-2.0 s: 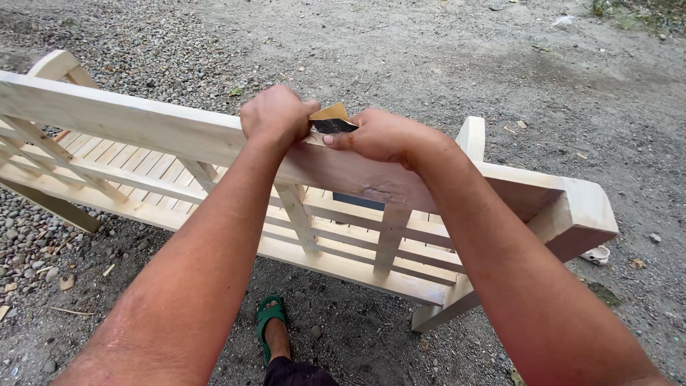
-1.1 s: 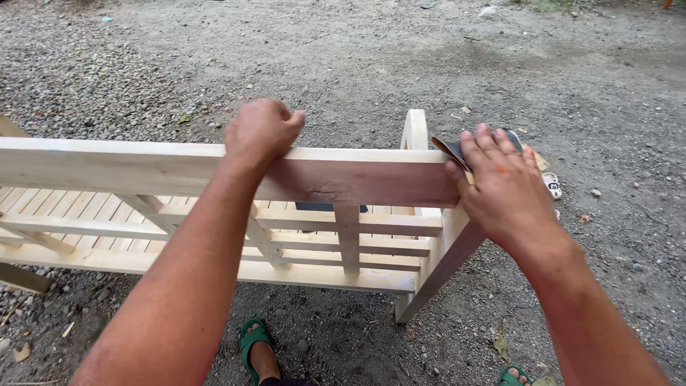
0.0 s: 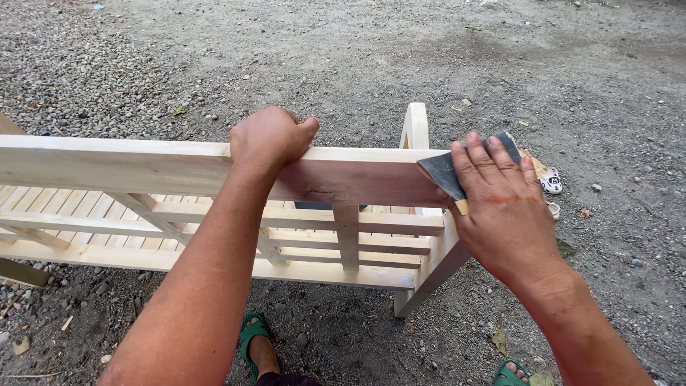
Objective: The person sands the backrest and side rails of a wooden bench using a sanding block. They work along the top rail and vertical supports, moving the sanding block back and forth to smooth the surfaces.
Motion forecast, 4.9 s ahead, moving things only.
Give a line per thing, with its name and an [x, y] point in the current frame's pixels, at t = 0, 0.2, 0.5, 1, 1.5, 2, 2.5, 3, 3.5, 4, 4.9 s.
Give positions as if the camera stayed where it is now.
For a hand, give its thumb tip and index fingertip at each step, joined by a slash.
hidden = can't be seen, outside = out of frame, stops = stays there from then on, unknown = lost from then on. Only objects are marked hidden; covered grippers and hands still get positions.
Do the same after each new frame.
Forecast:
folded dark gray sandpaper with tan backing: [469, 169] [424, 173] [345, 165] [358, 170] [347, 171] [375, 151] [297, 130] [322, 169] [285, 172] [227, 72] [161, 168]
left hand: [314, 125]/[295, 141] [314, 124]/[298, 135] [317, 122]/[304, 130] [319, 129]/[307, 135] [317, 129]/[305, 139] [266, 110]/[262, 132] [238, 111]/[242, 135] [236, 113]/[240, 138] [235, 111]/[250, 120] [195, 101]/[187, 64] [172, 156]/[130, 162]
right hand: [442, 192]/[455, 143] [394, 195]/[404, 144] [327, 190]/[330, 136] [366, 201]/[340, 150] [343, 197]/[333, 146] [364, 162]/[372, 155] [284, 150]/[319, 162] [320, 178]/[303, 142] [307, 200]/[262, 154] [220, 93]/[235, 79] [272, 143]/[294, 137]

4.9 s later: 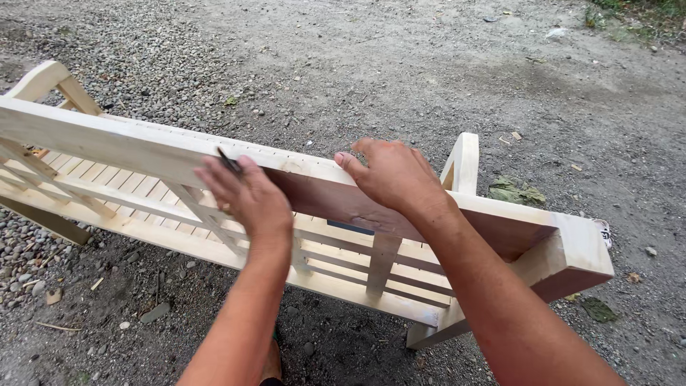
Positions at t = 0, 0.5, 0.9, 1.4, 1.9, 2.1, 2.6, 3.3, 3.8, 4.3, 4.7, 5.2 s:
folded dark gray sandpaper with tan backing: [229, 166] [182, 144] [265, 171] [181, 159] [236, 165] [180, 166] [264, 172] [244, 152] [185, 147] [229, 158] [247, 160] [166, 146]
left hand: [243, 156]/[202, 156] [187, 131]/[154, 152] [277, 159]/[238, 174] [180, 144]/[168, 169] [243, 152]/[213, 170] [179, 155]/[172, 177] [271, 159]/[233, 175] [255, 139]/[215, 152] [200, 105]/[164, 108] [297, 137]/[292, 127] [317, 155]/[317, 133] [250, 129]/[240, 120]
right hand: [337, 158]/[355, 153] [340, 160]/[356, 158] [342, 157]/[355, 159] [341, 157]/[357, 163] [340, 155]/[355, 163] [342, 155]/[358, 162] [339, 157]/[354, 164] [344, 157]/[359, 162] stops

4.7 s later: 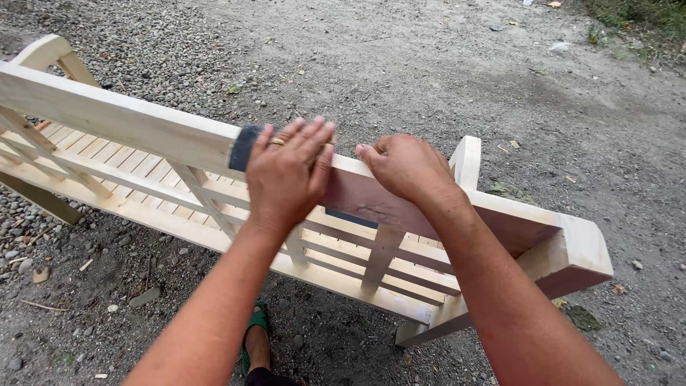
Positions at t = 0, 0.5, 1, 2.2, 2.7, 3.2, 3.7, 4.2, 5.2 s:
folded dark gray sandpaper with tan backing: [257, 149] [175, 130] [290, 161] [255, 149] [232, 140] [256, 137] [250, 153] [223, 145] [192, 138]
left hand: [328, 149]/[329, 127] [261, 119]/[250, 110] [368, 167]/[365, 142] [332, 153]/[330, 130] [315, 136]/[306, 137] [331, 140]/[331, 132] [327, 144]/[317, 122] [299, 137]/[298, 117] [271, 130]/[270, 109]
right hand: [359, 151]/[371, 162] [360, 149]/[371, 162] [373, 149]/[374, 157] [374, 150]/[376, 161] [374, 150]/[376, 158] [378, 149]/[377, 153] [376, 149]/[374, 155] [379, 149]/[374, 154] [384, 173]/[397, 153]

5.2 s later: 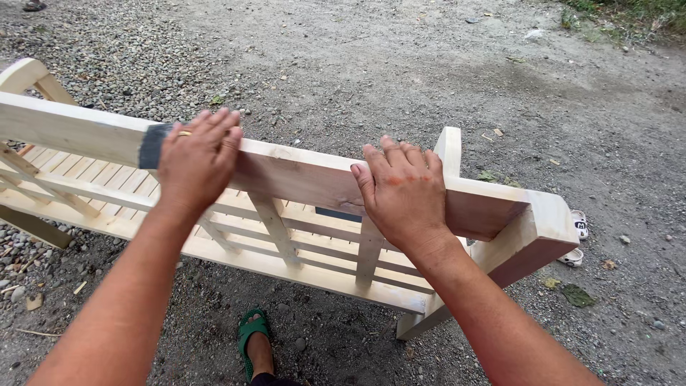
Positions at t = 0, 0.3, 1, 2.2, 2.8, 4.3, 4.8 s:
folded dark gray sandpaper with tan backing: [163, 146] [197, 155] [175, 145] [294, 94] [508, 130] [508, 178] [509, 180]
left hand: [242, 133]/[240, 111] [270, 141]/[262, 115] [251, 129]/[248, 109] [298, 84]/[317, 87] [484, 90]/[468, 116] [483, 170]/[462, 168] [481, 172]/[462, 184]
right hand: [354, 166]/[366, 146] [356, 168]/[368, 147] [365, 166]/[368, 148] [357, 173]/[369, 141] [503, 135]/[503, 123] [523, 194]/[513, 179] [508, 185]/[505, 173]

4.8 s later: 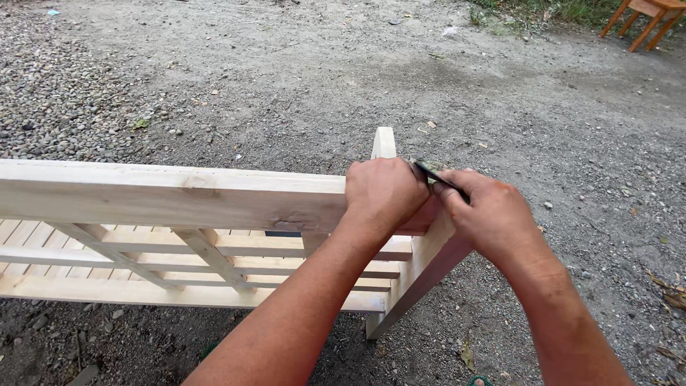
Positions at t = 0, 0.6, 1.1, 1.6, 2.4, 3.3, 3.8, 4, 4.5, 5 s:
folded dark gray sandpaper with tan backing: [439, 180] [424, 174] [273, 174] [342, 169] [283, 212] [327, 270] [311, 270] [310, 276] [318, 271] [163, 220]
left hand: [415, 174]/[400, 187] [329, 135]/[324, 145] [207, 106]/[218, 132] [210, 108]/[218, 134] [219, 108]/[227, 132] [262, 129]/[239, 161] [260, 129]/[238, 163] [259, 126]/[239, 160] [251, 124]/[249, 146] [121, 184]/[84, 183]
right hand: [439, 186]/[436, 173] [427, 183]/[439, 197] [279, 185]/[293, 190] [352, 177]/[368, 193] [286, 233]/[250, 214] [344, 285]/[317, 270] [330, 286]/[301, 266] [330, 285]/[304, 269] [334, 286]/[309, 269] [179, 231]/[178, 218]

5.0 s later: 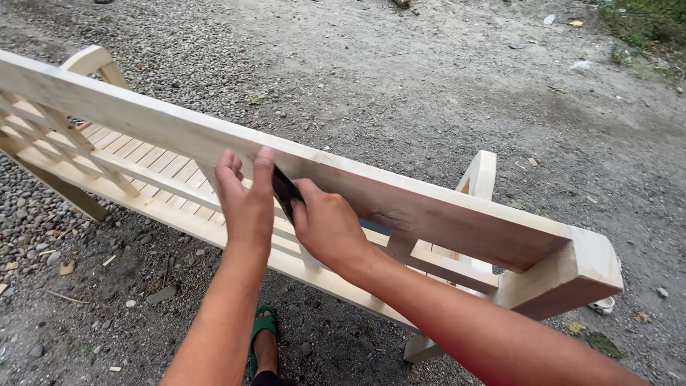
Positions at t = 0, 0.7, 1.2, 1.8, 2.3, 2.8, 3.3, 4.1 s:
folded dark gray sandpaper with tan backing: [285, 192] [209, 178] [173, 164] [156, 134] [165, 140] [190, 168] [210, 179] [174, 148]
left hand: [266, 155]/[236, 148] [177, 153]/[175, 164] [172, 155]/[171, 164] [152, 124]/[145, 136] [167, 132]/[158, 139] [187, 155]/[188, 171] [209, 164]/[214, 163] [172, 131]/[171, 162]
right hand: [296, 204]/[296, 193] [277, 154]/[266, 147] [276, 149]/[280, 140] [276, 149]/[280, 145] [277, 147]/[281, 145] [277, 145]/[282, 144] [279, 142]/[285, 141] [279, 139]/[289, 146]

